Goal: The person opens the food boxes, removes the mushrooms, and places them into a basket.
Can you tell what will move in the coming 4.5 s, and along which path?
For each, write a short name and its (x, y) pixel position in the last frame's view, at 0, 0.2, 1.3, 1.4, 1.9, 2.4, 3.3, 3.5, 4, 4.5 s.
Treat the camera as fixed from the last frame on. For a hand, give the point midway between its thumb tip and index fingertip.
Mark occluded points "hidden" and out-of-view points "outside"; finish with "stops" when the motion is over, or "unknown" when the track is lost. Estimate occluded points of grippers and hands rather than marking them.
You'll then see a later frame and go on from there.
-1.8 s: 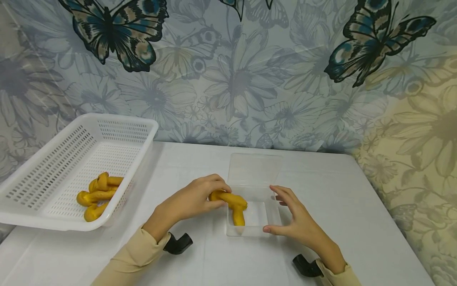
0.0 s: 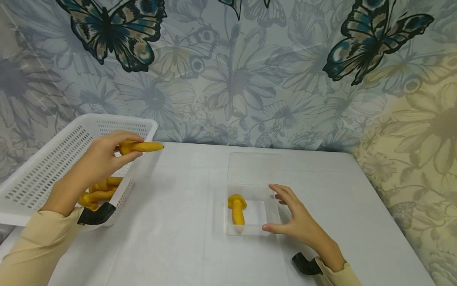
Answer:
yellow mushroom: (141, 147) (130, 143) (115, 162) (115, 163) (116, 167) (115, 167) hidden hidden (112, 169) (112, 169)
left hand: (147, 149) (136, 145) (123, 165) (124, 166) (126, 170) (127, 168) (151, 157) (160, 159) (183, 165) (210, 178)

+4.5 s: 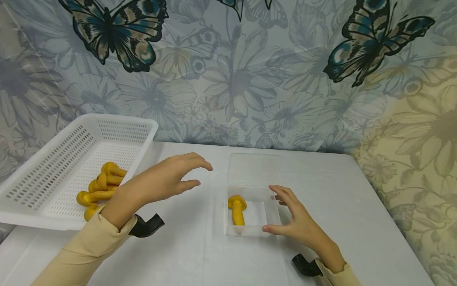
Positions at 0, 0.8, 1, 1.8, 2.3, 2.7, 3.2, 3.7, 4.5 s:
yellow mushroom: (237, 209) (237, 209) (237, 209) (239, 211) (239, 214) (241, 217) (247, 218) (252, 214) (243, 199)
left hand: (210, 178) (243, 200) (249, 205) (252, 212) (249, 217) (249, 222) (254, 222) (259, 217) (248, 201)

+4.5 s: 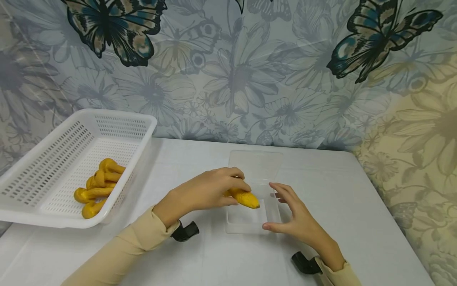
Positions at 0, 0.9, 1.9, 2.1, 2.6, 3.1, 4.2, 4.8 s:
yellow mushroom: (243, 197) (195, 176) (138, 152) (129, 150) (118, 151) (114, 154) (109, 176) (108, 178)
left hand: (248, 200) (202, 179) (146, 155) (137, 154) (126, 154) (122, 157) (124, 183) (132, 167)

